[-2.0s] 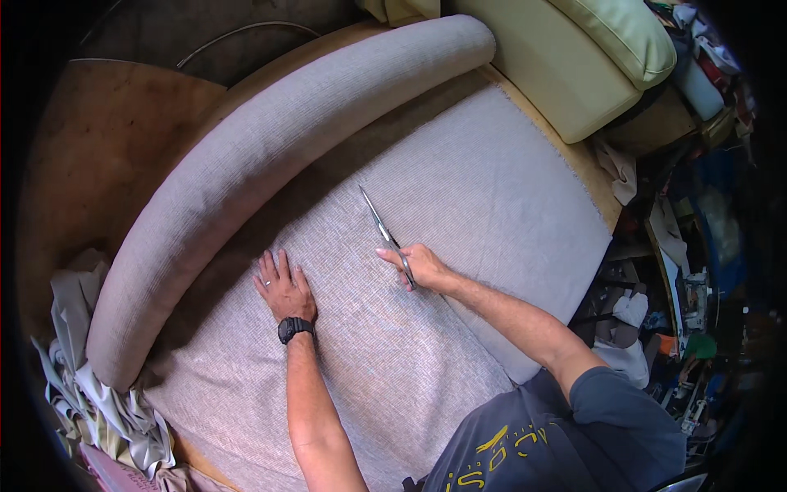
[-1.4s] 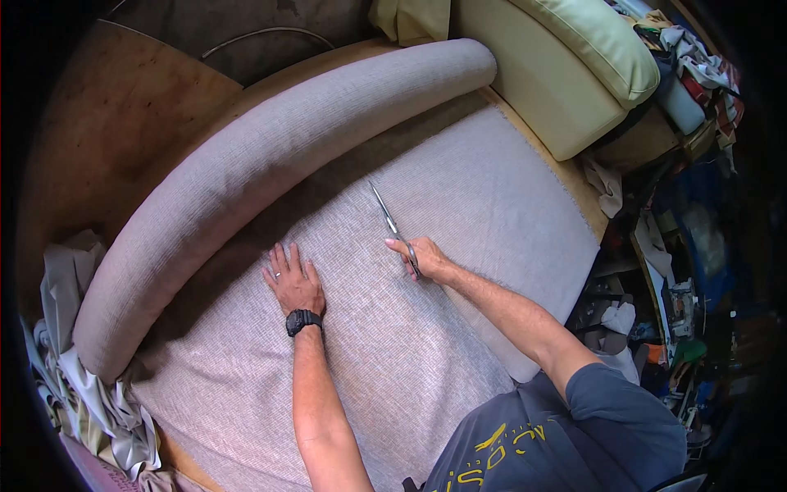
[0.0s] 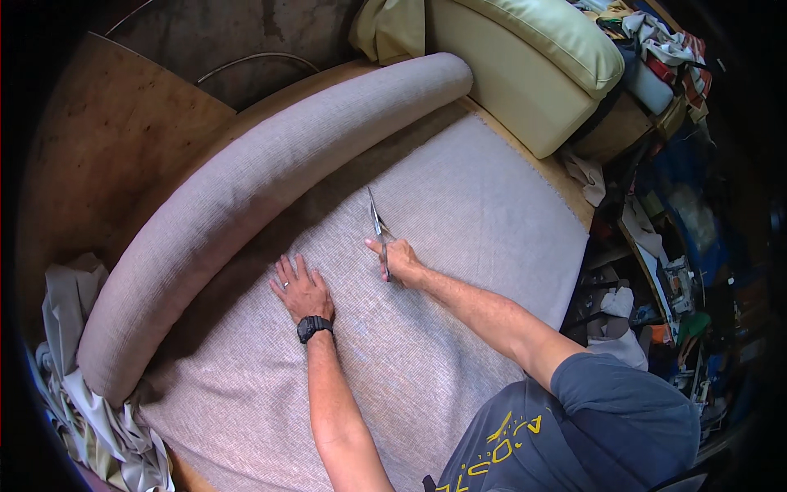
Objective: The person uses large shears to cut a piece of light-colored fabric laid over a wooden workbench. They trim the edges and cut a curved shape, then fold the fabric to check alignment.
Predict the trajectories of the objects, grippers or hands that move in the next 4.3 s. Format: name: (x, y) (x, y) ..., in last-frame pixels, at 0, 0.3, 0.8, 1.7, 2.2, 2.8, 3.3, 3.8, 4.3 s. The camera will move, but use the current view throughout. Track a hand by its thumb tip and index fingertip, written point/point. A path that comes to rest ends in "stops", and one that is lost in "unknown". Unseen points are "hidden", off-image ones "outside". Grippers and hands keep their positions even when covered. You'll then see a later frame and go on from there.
large metal shears: (379, 230) (371, 227) (367, 223) (368, 208) (367, 203) (369, 193) (372, 184) (380, 180) (387, 173)
right hand: (368, 240)/(383, 263) (359, 225)/(367, 254) (355, 216)/(355, 246) (356, 196)/(348, 228) (356, 192)/(349, 220) (359, 180)/(348, 208) (364, 171)/(351, 198) (372, 166)/(360, 190) (381, 157)/(366, 181)

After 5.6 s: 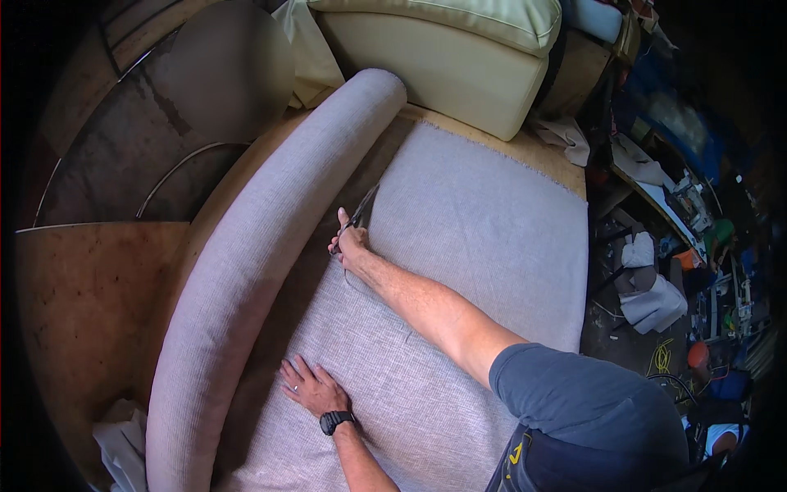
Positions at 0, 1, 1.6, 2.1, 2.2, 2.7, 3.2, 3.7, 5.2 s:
large metal shears: (358, 215) (371, 198) (371, 189) (374, 182) (375, 179) (378, 175) (380, 169) (386, 162) (397, 150)
right hand: (344, 206)/(342, 232) (356, 190)/(355, 215) (358, 178)/(356, 204) (361, 174)/(358, 199) (361, 171)/(359, 196) (364, 166)/(363, 191) (367, 161)/(363, 186) (371, 156)/(369, 178) (385, 141)/(382, 163)

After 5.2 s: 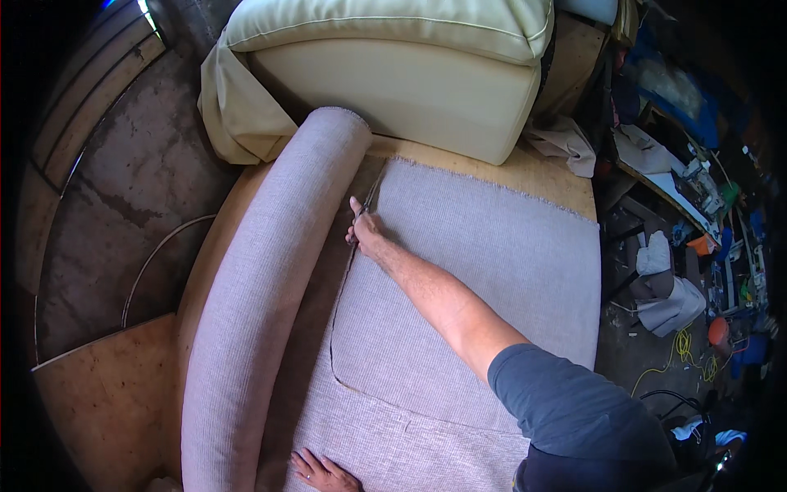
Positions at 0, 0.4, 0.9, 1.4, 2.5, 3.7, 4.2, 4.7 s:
large metal shears: (368, 203) (371, 194) (366, 192) (373, 183) (454, 246) (583, 188) (590, 191) (568, 173)
light fabric template piece: (475, 273) (475, 273) (475, 273) (475, 273) (475, 273) (455, 302) (426, 335) (379, 489)
light woven fabric panel: hidden hidden hidden hidden hidden hidden (545, 285) (489, 290)
left hand: (323, 460)/(303, 452) (322, 461)/(303, 453) (322, 462)/(302, 455) (324, 461)/(304, 453) (315, 451)/(297, 446) (556, 391)/(550, 396) outside (543, 455)/(550, 452)
right hand: (352, 197)/(354, 221) (353, 189)/(355, 214) (353, 184)/(353, 209) (361, 176)/(362, 198) (424, 256)/(439, 277) (563, 211)/(566, 200) (567, 208)/(566, 194) (582, 250)/(578, 247)

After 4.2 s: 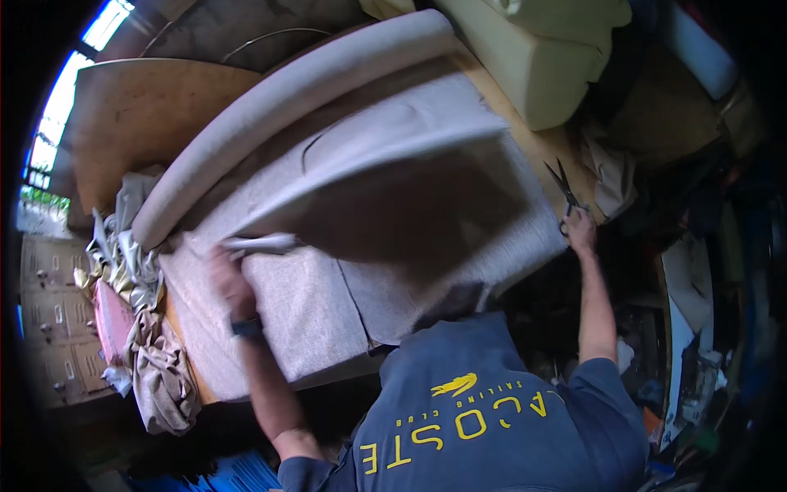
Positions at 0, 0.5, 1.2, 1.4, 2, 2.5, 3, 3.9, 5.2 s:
large metal shears: (571, 200) (561, 175) stops
light fabric template piece: (375, 184) (258, 242) stops
light woven fabric panel: (492, 252) (448, 208) (444, 207) (462, 201) (463, 227) (430, 219) (440, 215) (443, 220) (436, 222)
left hand: (230, 258)/(226, 241) (353, 348)/(361, 356) (365, 317)/(364, 317) (330, 302)/(325, 303) (322, 345)/(319, 336) (336, 230)/(337, 225) (335, 223)/(316, 215) (341, 309)/(339, 317) (322, 233)/(322, 240)
right hand: (564, 219)/(576, 212) (549, 268)/(549, 263) (588, 246)/(587, 237) (631, 222)/(627, 199) (667, 213)/(658, 201) (503, 131)/(502, 129) (507, 136)/(513, 127) (555, 231)/(558, 222) (546, 221)/(550, 222)

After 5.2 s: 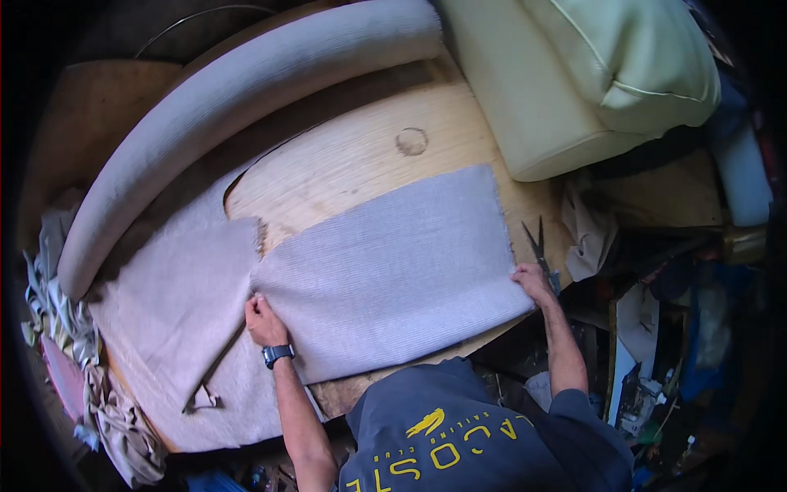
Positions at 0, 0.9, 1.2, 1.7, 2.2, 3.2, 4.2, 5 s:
light woven fabric panel: (391, 273) (388, 280) (392, 279) (402, 273) (406, 280) (364, 263) (342, 264) (349, 253)
left hand: (261, 296)/(260, 300) (269, 287)/(259, 286) (265, 283)/(262, 287) (261, 283)/(259, 289) (271, 272)/(264, 261) (252, 359)/(247, 353) (258, 335)/(251, 340) (247, 336)/(248, 348)
right hand: (513, 278)/(517, 277) (496, 201)/(503, 196) (507, 200)/(511, 202) (506, 209)/(508, 213) (480, 191)/(473, 182) (503, 292)/(499, 287) (489, 266)/(493, 268) (469, 252)/(477, 250)

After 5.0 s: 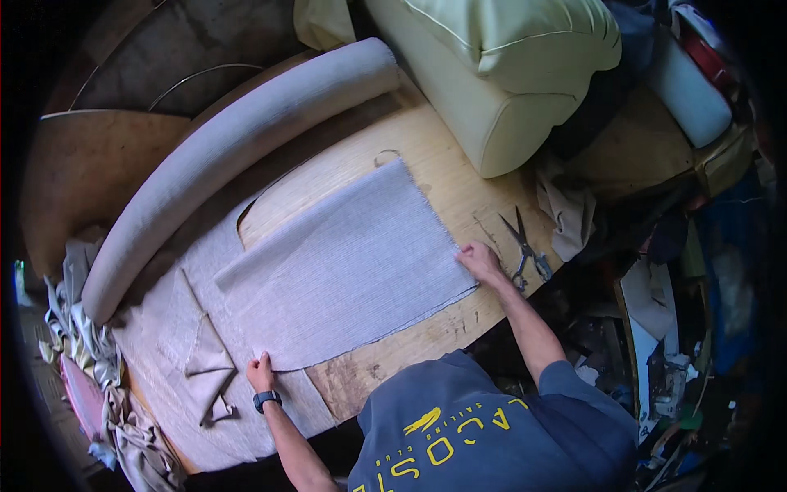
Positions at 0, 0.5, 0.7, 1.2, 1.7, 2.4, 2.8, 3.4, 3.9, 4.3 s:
light woven fabric panel: (347, 268) (349, 280) (357, 273) (342, 279) (348, 279) (342, 275) (350, 271) (364, 269) (353, 274) (349, 276)
left hand: (262, 353)/(263, 365) (259, 361)/(263, 369) (260, 360)/(264, 365) (265, 358)/(268, 360) (280, 362)/(274, 358) (279, 362)/(266, 361) (270, 280)/(253, 269) (248, 276)/(224, 271) (236, 270)/(222, 276) (241, 264)/(232, 269)
right hand: (455, 255)/(464, 253) (397, 168)/(403, 171) (400, 167)/(405, 170) (459, 247)/(462, 246) (468, 251)/(475, 251) (470, 249)/(475, 246) (352, 247)/(348, 222) (410, 199)/(418, 177) (520, 287)/(537, 268) (543, 272)/(546, 268)

